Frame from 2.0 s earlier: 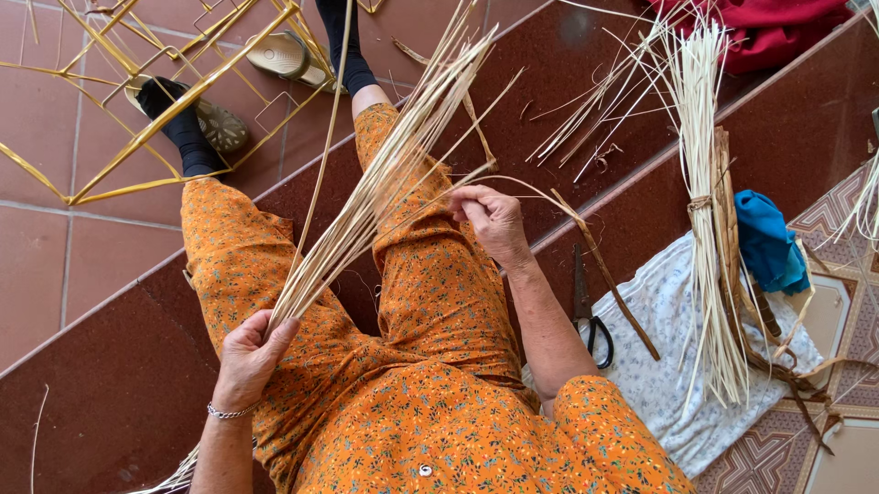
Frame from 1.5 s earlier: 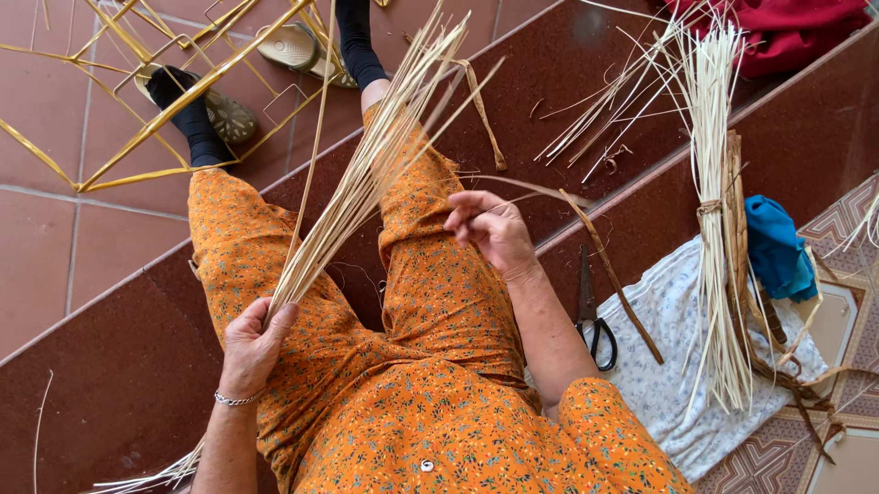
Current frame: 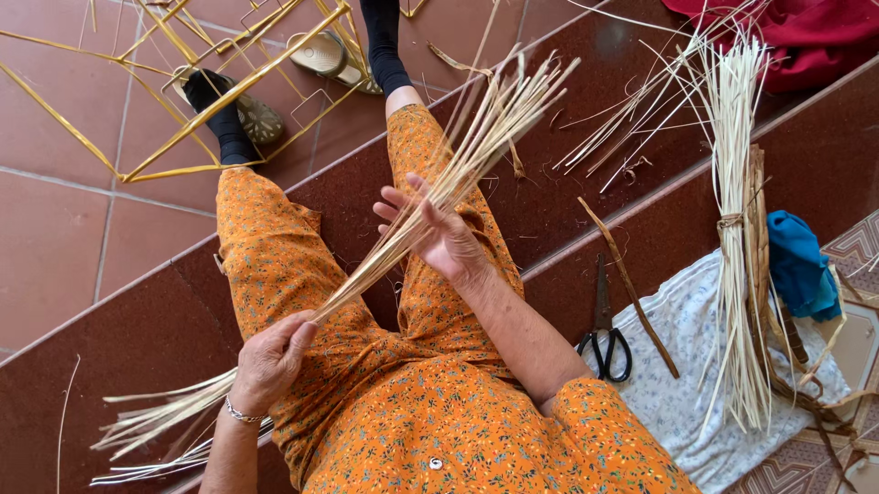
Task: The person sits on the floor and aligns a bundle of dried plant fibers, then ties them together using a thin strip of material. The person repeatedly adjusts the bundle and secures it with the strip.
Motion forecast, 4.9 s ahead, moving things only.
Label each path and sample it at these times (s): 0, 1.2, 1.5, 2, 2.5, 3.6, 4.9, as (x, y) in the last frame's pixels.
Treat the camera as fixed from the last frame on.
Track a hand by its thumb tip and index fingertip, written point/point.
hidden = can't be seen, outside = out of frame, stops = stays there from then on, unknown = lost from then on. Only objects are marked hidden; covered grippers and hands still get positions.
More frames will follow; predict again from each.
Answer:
loose bundle of pale dried fibers: (350, 291) (379, 272) (380, 263) (379, 263) (380, 262) (387, 263) (373, 264)
left hand: (311, 329)/(313, 318) (373, 285)/(386, 278) (373, 279)/(383, 274) (373, 279)/(381, 272) (372, 278)/(380, 273) (374, 282)/(382, 278) (364, 277)/(368, 282)
right hand: (428, 206)/(408, 178) (409, 238)/(385, 216) (410, 255)/(391, 231) (563, 160)/(577, 150) (577, 155)/(563, 159) (693, 136)/(678, 149) (578, 170)/(569, 187)

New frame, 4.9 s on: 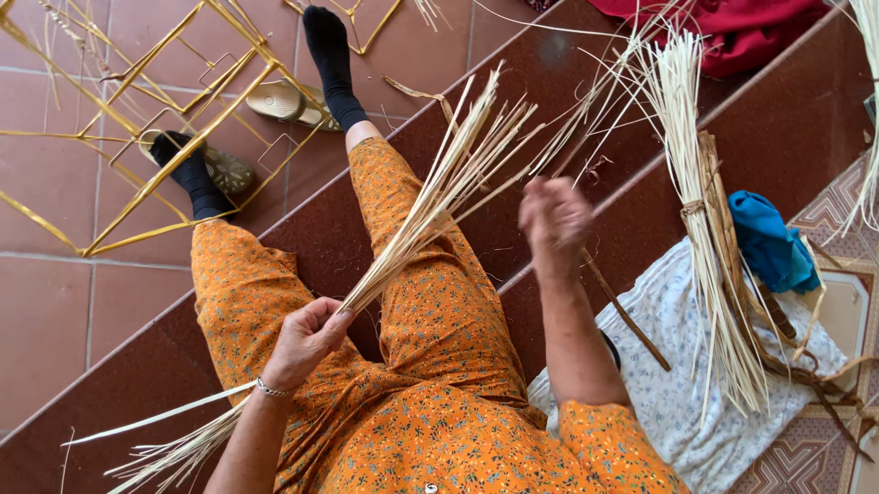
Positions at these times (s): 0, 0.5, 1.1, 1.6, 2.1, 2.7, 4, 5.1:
loose bundle of pale dried fibers: (354, 299) (350, 307) (354, 315) (354, 316) (360, 309) (356, 309) (354, 313) (344, 328)
left hand: (347, 314)/(352, 317) (340, 307)/(351, 309) (340, 296)/(355, 308) (345, 294)/(360, 309) (363, 307)/(368, 323) (367, 305)/(366, 317) (365, 307)/(363, 305) (362, 299)/(366, 300)
right hand: (533, 184)/(528, 201) (413, 248)/(415, 249) (426, 255)/(423, 252) (398, 277)/(395, 265) (402, 279)/(394, 263) (415, 286)/(410, 291) (408, 289)/(413, 309) (378, 288)/(368, 283)

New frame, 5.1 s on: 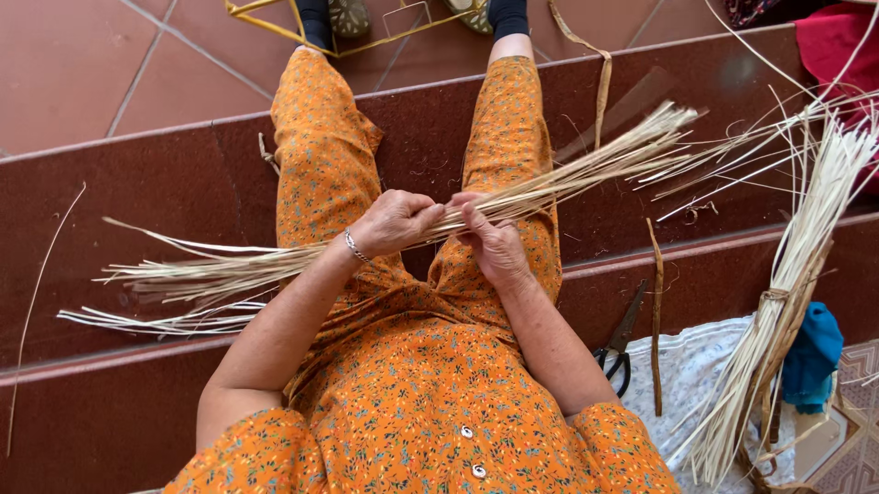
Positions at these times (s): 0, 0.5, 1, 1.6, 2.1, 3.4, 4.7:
loose bundle of pale dried fibers: (412, 228) (413, 220) (401, 232) (376, 198) (391, 199) (365, 215) outside
left hand: (444, 209)/(440, 213) (396, 231)/(379, 233) (422, 239)/(396, 231) (350, 196)/(349, 169) (340, 191)/(336, 173) (318, 181)/(331, 167) outside
right hand: (470, 206)/(458, 197) (485, 203)/(468, 200) (448, 248)/(442, 221) (462, 238)/(460, 237) (477, 221)/(477, 231) (465, 238)/(461, 235) (716, 127)/(733, 131)

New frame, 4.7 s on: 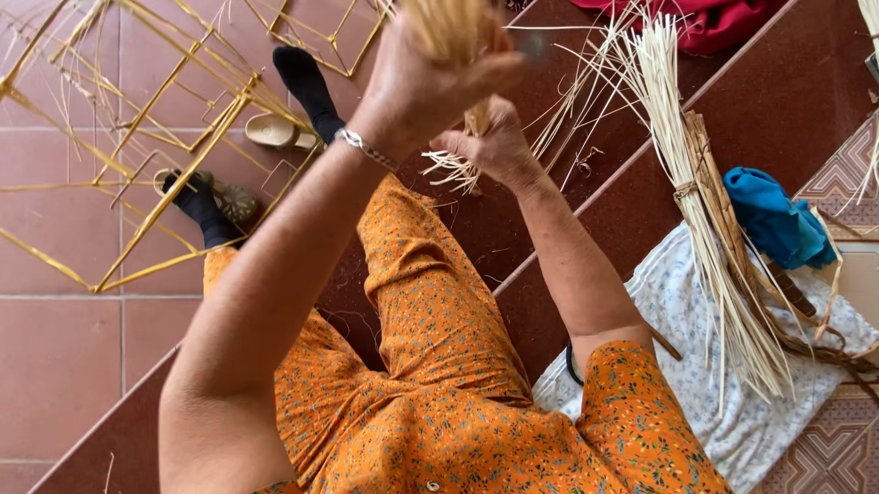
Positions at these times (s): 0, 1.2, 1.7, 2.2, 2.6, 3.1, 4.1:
loose bundle of pale dried fibers: (464, 62) (335, 64) (653, 144) (625, 248) (489, 248) (466, 269) (494, 272)
black scissors: hidden hidden (601, 320) (601, 320) (601, 320) (601, 320) (619, 298)
left hand: (514, 65)/(494, 57) outside/(317, 19) (408, 172)/(414, 162) (412, 234)/(416, 230) (509, 267)/(504, 236) (456, 228)/(475, 248) (490, 234)/(507, 254)
right hand: (434, 139)/(449, 133) (444, 197)/(432, 179) (665, 232)/(659, 221) (657, 332)/(663, 327) (552, 350)/(551, 335) (587, 296)/(594, 291) (598, 296)/(613, 299)

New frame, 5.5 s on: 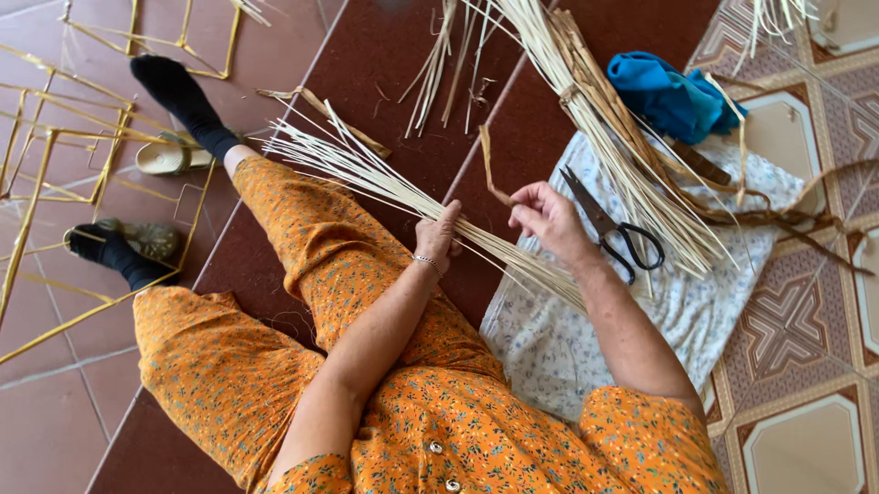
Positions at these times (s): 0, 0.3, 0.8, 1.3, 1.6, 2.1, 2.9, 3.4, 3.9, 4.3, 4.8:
loose bundle of pale dried fibers: (439, 215) (459, 222) (536, 224) (521, 242) (523, 218) stops
stiff brown bark strip: (497, 189) (465, 198) (526, 251) (594, 185) (495, 206) (302, 233) (330, 220) (315, 227) (294, 237) stops
bent tan bark strip: (323, 108) (323, 108) (323, 108) (323, 108) (323, 108) (323, 108) (322, 135) (266, 184) (191, 324) (274, 344) (299, 328)
left hand: (458, 203)/(459, 219) (466, 207)/(467, 219) (483, 203)/(481, 205) (485, 229)/(466, 248) (465, 237)/(479, 230) (332, 249)/(336, 243) (337, 211)/(325, 206) (308, 226)/(313, 215) (247, 311)/(236, 294) (300, 343)/(291, 327) (311, 316)/(304, 298)
right hand: (510, 214)/(511, 201) (494, 257)/(498, 239) (583, 274)/(587, 263) (613, 216)/(616, 197) (521, 225)/(519, 206) (391, 273)/(391, 272) (359, 156)/(360, 140) (290, 177)/(288, 175) (258, 305)/(255, 301) (326, 316)/(330, 316) (326, 297)/(318, 309)

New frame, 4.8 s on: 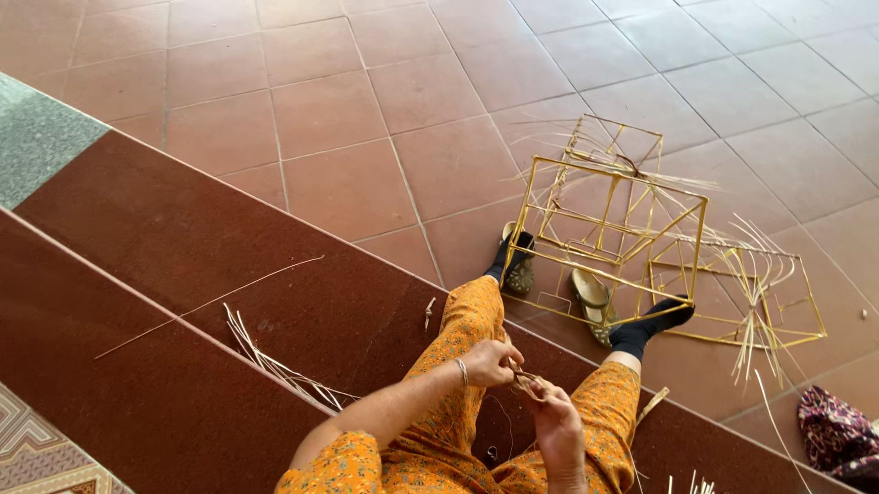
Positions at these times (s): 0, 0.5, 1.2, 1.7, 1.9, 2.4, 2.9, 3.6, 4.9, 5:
bent tan bark strip: (522, 379) (514, 410) (547, 384) (499, 425) (509, 430) (547, 391) (567, 347) (561, 333) (673, 409) (730, 447)
left hand: (510, 374)/(520, 362) (334, 201)/(325, 186) (500, 368)/(505, 360) (476, 386)/(482, 374) (388, 246)/(384, 230) (421, 249)/(411, 234) (560, 356)/(565, 349) (524, 338)/(535, 338) (542, 384)/(541, 394) (524, 361)/(529, 366)
right hand: (547, 400)/(534, 392) (531, 404)/(530, 399) (533, 394)/(546, 378) (534, 395)/(512, 381) (537, 406)/(522, 388) (575, 390)/(572, 369) (587, 353)/(595, 334) (679, 360)/(662, 360) (712, 348)/(691, 354) (765, 381)/(737, 384)

